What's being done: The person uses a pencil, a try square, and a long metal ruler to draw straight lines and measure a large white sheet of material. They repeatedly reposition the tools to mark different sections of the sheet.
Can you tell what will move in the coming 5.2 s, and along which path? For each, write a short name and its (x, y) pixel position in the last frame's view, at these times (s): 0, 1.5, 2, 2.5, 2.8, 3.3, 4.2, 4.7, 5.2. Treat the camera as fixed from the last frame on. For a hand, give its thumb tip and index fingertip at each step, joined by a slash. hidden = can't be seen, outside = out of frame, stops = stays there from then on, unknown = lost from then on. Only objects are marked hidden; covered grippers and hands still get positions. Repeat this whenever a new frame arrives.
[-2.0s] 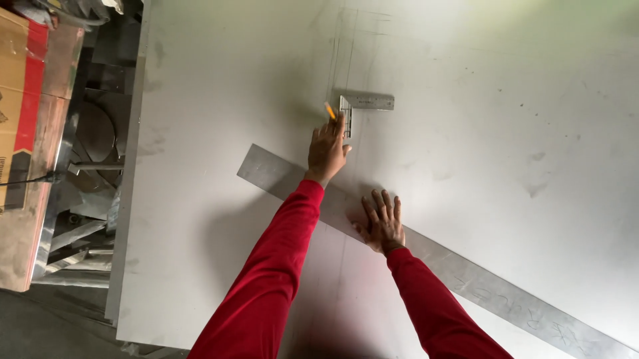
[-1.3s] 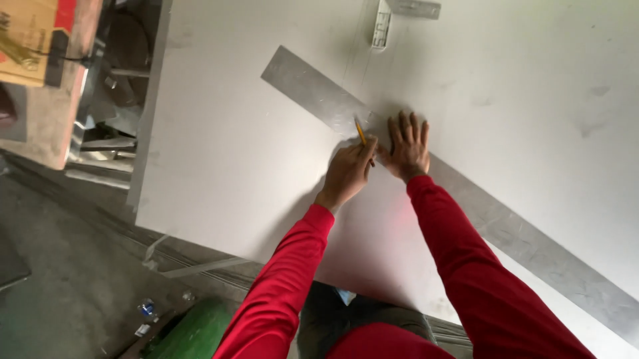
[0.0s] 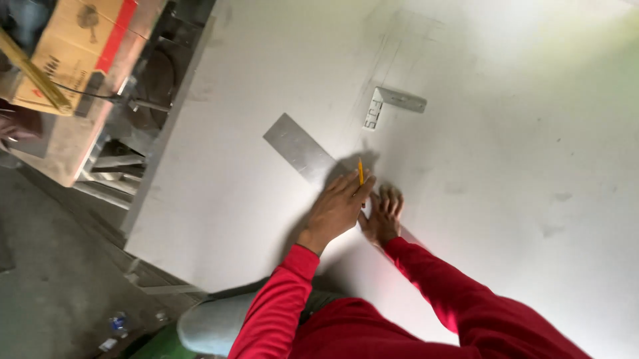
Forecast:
yellow pencil: (360, 174) (368, 64) (367, 57) (365, 53) (369, 44) (367, 45) (376, 44) stops
metal try square: (386, 100) (404, 82) (404, 81) (403, 82) (415, 67) (417, 44) stops
left hand: (369, 205)/(376, 187) (354, 84)/(370, 71) (360, 75)/(375, 63) (361, 72)/(374, 62) (361, 71)/(373, 59) (359, 62)/(369, 56) (366, 60)/(381, 50) stops
right hand: (359, 217)/(373, 198) (375, 119)/(384, 86) (371, 107)/(383, 81) (370, 105)/(382, 82) (372, 94)/(389, 73) (380, 64)/(398, 50) stops

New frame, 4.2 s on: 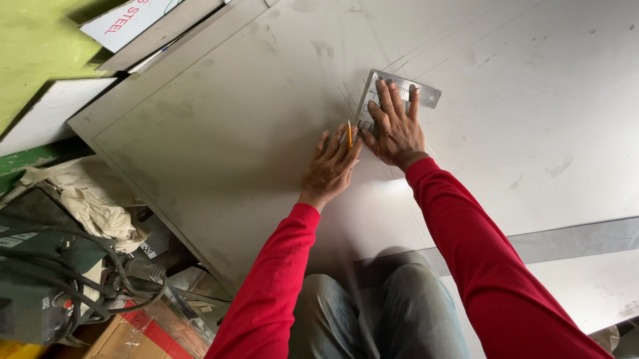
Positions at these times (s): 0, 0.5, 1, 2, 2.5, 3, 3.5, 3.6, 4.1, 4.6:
yellow pencil: (349, 135) (351, 135) (352, 135) (350, 136) (350, 136) (363, 89) (350, 134) (351, 133) (362, 87) (334, 159)
metal try square: (387, 90) (387, 89) (387, 89) (387, 89) (387, 89) (390, 87) (387, 86) (387, 86) (388, 87) (396, 102)
left hand: (357, 157)/(363, 139) (356, 157)/(363, 140) (357, 158)/(364, 140) (357, 158)/(363, 139) (358, 160)/(363, 138) (363, 97)/(367, 81) (348, 141)/(352, 130) (348, 143)/(352, 132) (361, 101)/(364, 89) (361, 179)/(348, 156)
right hand: (359, 130)/(368, 104) (360, 130)/(369, 102) (360, 129)/(369, 104) (359, 129)/(369, 103) (360, 129)/(369, 104) (358, 130)/(370, 106) (358, 130)/(368, 106) (358, 129)/(368, 105) (354, 130)/(365, 105) (361, 140)/(376, 117)

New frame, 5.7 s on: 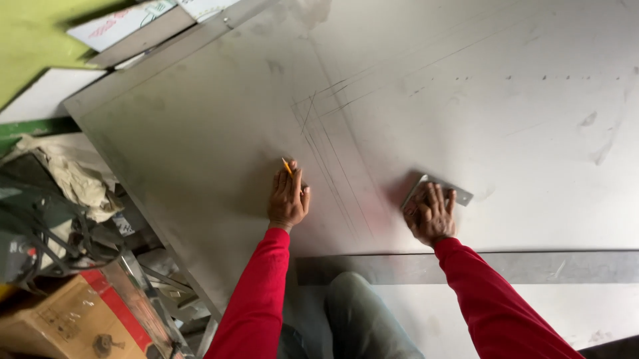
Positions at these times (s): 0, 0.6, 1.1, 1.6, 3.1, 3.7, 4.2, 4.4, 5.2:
yellow pencil: (287, 167) (337, 209) (358, 253) (361, 254) (359, 332) stops
metal try square: (430, 189) (411, 191) (395, 206) (391, 205) (400, 225) stops
long metal ruler: (494, 267) (494, 267) (494, 267) (494, 267) (474, 274) (532, 254) (603, 244) stops
left hand: (307, 188)/(299, 170) (356, 222)/(347, 207) (386, 267)/(369, 251) (386, 275)/(372, 255) (383, 334)/(368, 330) (383, 336)/(367, 330) (379, 336)/(364, 327) stops
right hand: (402, 216)/(416, 201) (396, 223)/(402, 201) (397, 236)/(386, 215) (393, 234)/(383, 212) (394, 269)/(405, 234) (438, 254)/(449, 216) (439, 300)/(439, 280) (447, 329)/(446, 308) (458, 341)/(462, 322)

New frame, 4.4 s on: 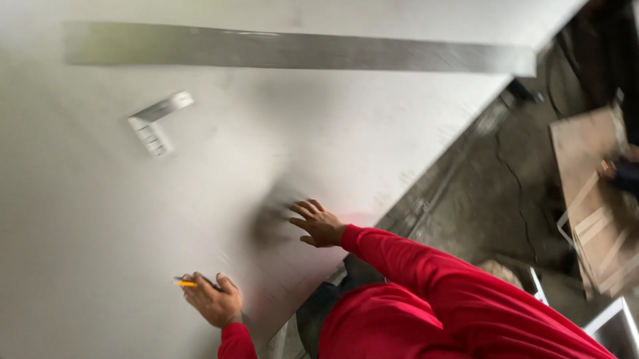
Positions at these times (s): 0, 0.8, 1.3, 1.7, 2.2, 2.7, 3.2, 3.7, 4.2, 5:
yellow pencil: (188, 284) (186, 281) (183, 279) (188, 279) (221, 265) (236, 259) (237, 259) (236, 259) (233, 255) (248, 233)
left hand: (218, 275)/(194, 273) (216, 274)/(194, 270) (217, 271)/(190, 268) (223, 271)/(194, 265) (253, 270)/(227, 255) (265, 265)/(243, 249) (266, 265)/(244, 251) (264, 265)/(240, 250) (266, 256)/(237, 244) (280, 239)/(256, 226)
right hand: (299, 239)/(286, 217) (320, 250)/(314, 227) (317, 251)/(313, 226) (313, 242)/(311, 216) (295, 246)/(293, 202) (325, 224)/(330, 184) (338, 207)/(353, 168) (441, 125)/(490, 120) (505, 110)/(560, 112) (336, 164)/(336, 144)

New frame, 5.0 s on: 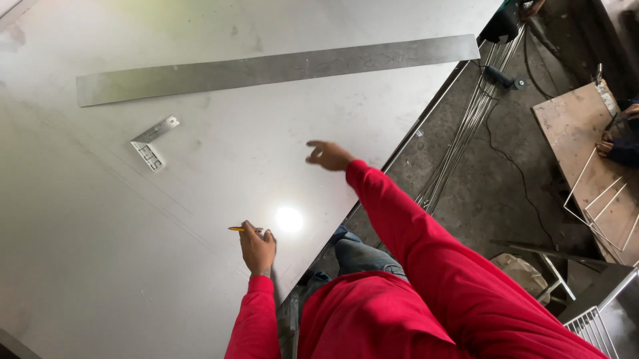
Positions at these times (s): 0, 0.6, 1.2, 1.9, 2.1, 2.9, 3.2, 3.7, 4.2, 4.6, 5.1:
yellow pencil: (238, 228) (238, 220) (234, 196) (238, 181) (237, 182) (257, 195) (244, 239) (230, 272) (196, 297) (218, 303) (197, 317)
yellow and black tape measure: hidden hidden hidden (307, 32) (311, 36) (292, 194) (251, 255) (238, 289) (201, 307) (222, 301) (247, 293)
left hand: (267, 231)/(245, 222) (265, 221)/(243, 211) (268, 195)/(238, 191) (263, 176)/(238, 171) (264, 176)/(241, 172) (280, 202)/(263, 186) (259, 262)/(254, 246) (248, 294)/(243, 285) (203, 294)/(209, 301) (230, 305)/(232, 309) (214, 308)/(214, 312)
right hand: (308, 158)/(307, 142) (384, 101)/(407, 82) (368, 104)/(382, 87) (324, 58)/(325, 33) (302, 54)/(302, 29) (280, 185)/(291, 183) (248, 248)/(261, 245) (223, 284)/(238, 265) (237, 286)/(246, 281) (216, 308)/(220, 290) (237, 298)/(242, 291)

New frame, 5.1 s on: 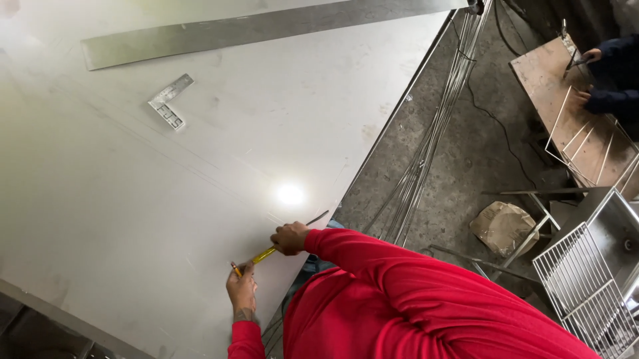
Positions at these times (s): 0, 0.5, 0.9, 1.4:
yellow pencil: (237, 270) (225, 268) (231, 265) (235, 254)
yellow and black tape measure: (283, 242) (281, 213) (295, 212) (295, 213)
left hand: (251, 260)/(251, 265) (235, 261)/(236, 266) (242, 260)/(237, 270) (244, 257)/(238, 260)
right hand: (273, 247)/(276, 243) (275, 220)/(278, 216) (287, 215)/(293, 215) (285, 214)/(291, 217)

